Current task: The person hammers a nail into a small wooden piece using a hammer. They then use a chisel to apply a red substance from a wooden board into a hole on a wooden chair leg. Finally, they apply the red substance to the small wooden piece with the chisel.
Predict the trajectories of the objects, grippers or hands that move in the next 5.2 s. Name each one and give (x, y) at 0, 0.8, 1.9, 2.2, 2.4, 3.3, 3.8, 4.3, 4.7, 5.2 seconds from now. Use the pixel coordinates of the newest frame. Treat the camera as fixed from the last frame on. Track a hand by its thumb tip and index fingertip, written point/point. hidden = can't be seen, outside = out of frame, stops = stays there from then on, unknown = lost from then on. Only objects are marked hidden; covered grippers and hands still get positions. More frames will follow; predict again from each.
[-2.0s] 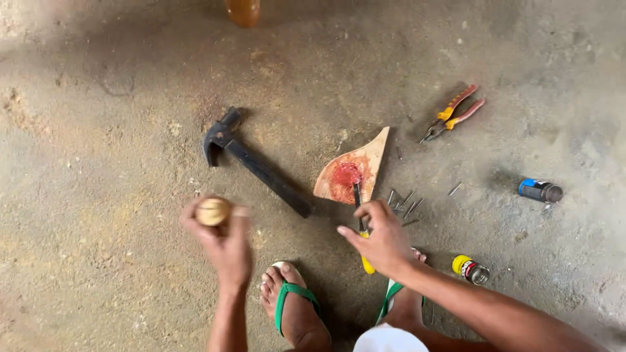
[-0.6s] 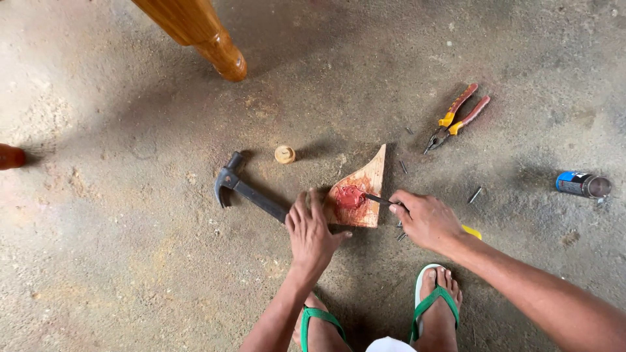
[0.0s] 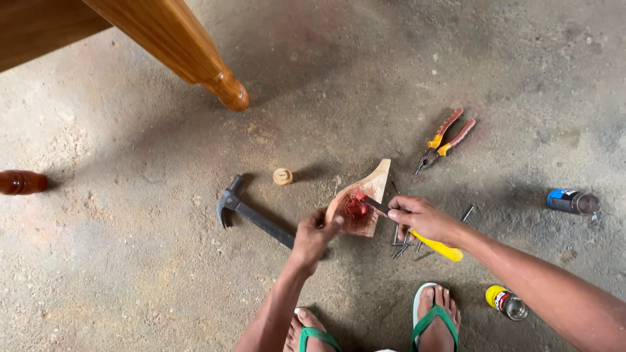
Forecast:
curved wooden board with red putty: (361, 205) (383, 294) outside outside outside outside outside outside outside outside

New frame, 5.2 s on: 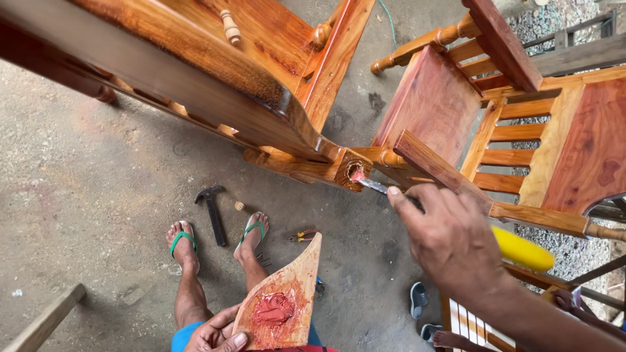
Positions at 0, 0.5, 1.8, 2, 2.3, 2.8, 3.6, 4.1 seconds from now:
chisel with yellow handle: (455, 222) (467, 208) (477, 143) (473, 165) (467, 189) (415, 238) (377, 280) (393, 285)
curved wooden board with red putty: (281, 303) (279, 300) (272, 299) (273, 298) (273, 300) (278, 234) (261, 218) (282, 257)
left hand: (241, 334)/(250, 306) (238, 331)/(244, 304) (231, 336)/(240, 308) (232, 334)/(241, 306) (233, 337)/(240, 308) (258, 290)/(252, 265) (271, 284)/(245, 261) (256, 290)/(250, 265)
right hand: (416, 215)/(395, 192) (419, 203)/(404, 187) (423, 177)/(401, 161) (425, 185)/(399, 170) (421, 197)/(397, 175) (387, 239)/(373, 223) (333, 276)/(319, 256) (367, 279)/(363, 265)

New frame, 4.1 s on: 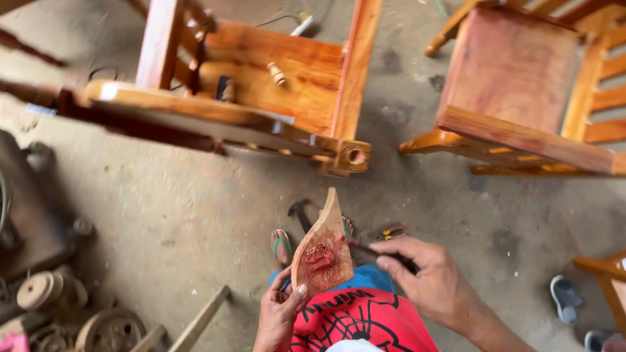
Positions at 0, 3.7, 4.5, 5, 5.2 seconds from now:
chisel with yellow handle: (411, 264) (586, 326) outside outside outside
curved wooden board with red putty: (323, 251) (409, 297) (367, 339) outside outside
left hand: (303, 285)/(297, 263) outside/(353, 334) outside/(341, 347) outside outside
right hand: (381, 263)/(377, 249) (554, 301)/(541, 288) outside outside outside

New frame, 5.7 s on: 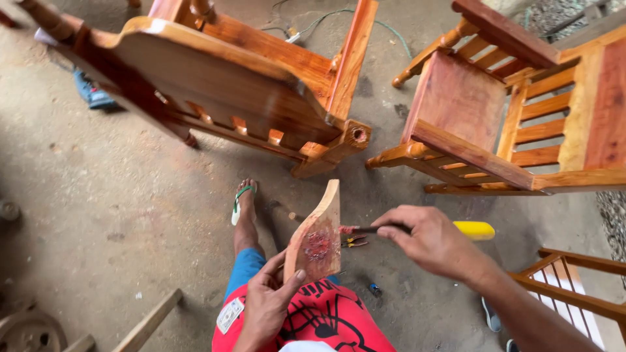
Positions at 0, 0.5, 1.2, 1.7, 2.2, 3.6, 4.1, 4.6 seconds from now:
chisel with yellow handle: (419, 231) (430, 202) (450, 227) (446, 232) (445, 246) (449, 245) (447, 242) (543, 161)
curved wooden board with red putty: (316, 241) (312, 233) (354, 226) (351, 233) (353, 225) (351, 214) (348, 213) (336, 193)
left hand: (302, 273)/(295, 249) (289, 253)/(286, 237) (332, 230)/(336, 219) (326, 236)/(332, 224) (329, 228)/(335, 218) (329, 219)/(334, 210) (326, 218)/(330, 213) (309, 202)/(316, 192)
right hand: (382, 233)/(380, 225) (406, 173)/(405, 169) (435, 190)/(432, 194) (439, 202)/(439, 211) (436, 214)/(434, 215) (441, 216)/(435, 208) (436, 223)/(433, 211) (502, 162)/(485, 149)

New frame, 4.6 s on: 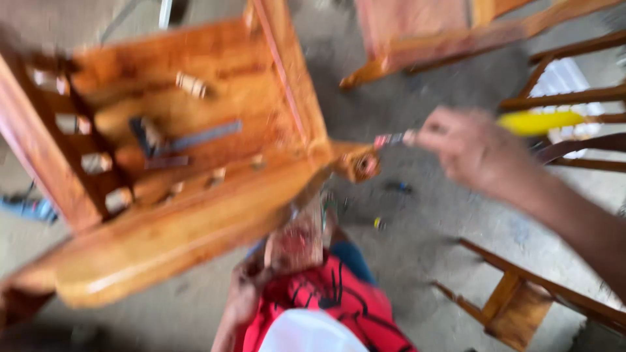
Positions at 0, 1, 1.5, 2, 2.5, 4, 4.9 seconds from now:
chisel with yellow handle: (479, 129) (234, 131) (221, 168) (208, 270) outside (200, 226) (235, 234)
curved wooden board with red putty: (295, 241) (209, 349) (219, 351) (222, 345) outside (237, 326) (233, 323)
left hand: (275, 273)/(276, 253) outside outside outside outside outside/(239, 348) outside/(235, 346)
right hand: (438, 146)/(413, 140) (255, 180)/(234, 190) (245, 213)/(229, 214) (235, 301)/(202, 309) outside (231, 263)/(212, 260) (230, 265)/(225, 257)

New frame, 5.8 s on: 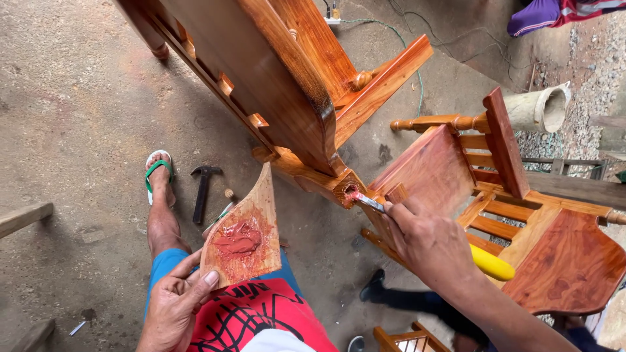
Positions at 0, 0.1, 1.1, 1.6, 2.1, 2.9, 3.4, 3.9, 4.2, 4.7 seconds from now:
small turned wooden finial: (229, 194) (229, 194) (229, 194) (229, 194) (229, 194) (229, 194) (229, 194) (229, 194) (229, 194) (273, 187)
chisel with yellow handle: (432, 235) (430, 233) (445, 219) (440, 221) (465, 234) (349, 331) (311, 324) (292, 258) (283, 229) (279, 220)
curved wooden board with red putty: (245, 235) (244, 235) (246, 236) (246, 237) (258, 236) (230, 240) (190, 185) (198, 179) (198, 175) (204, 180)
left hand: (210, 276)/(210, 249) (209, 275)/(210, 250) (212, 278)/(212, 252) (211, 279)/(212, 253) (224, 276)/(224, 251) (197, 276)/(203, 256) (166, 210)/(163, 204) (181, 193)/(182, 190) (184, 188)/(184, 185) (194, 195)/(183, 188)
right hand: (385, 225)/(392, 215) (382, 221)/(392, 218) (391, 220)/(392, 204) (385, 220)/(386, 208) (409, 226)/(415, 216) (350, 298)/(338, 299) (321, 295)/(310, 295) (290, 242)/(289, 245) (264, 228)/(287, 209) (264, 214)/(274, 207)

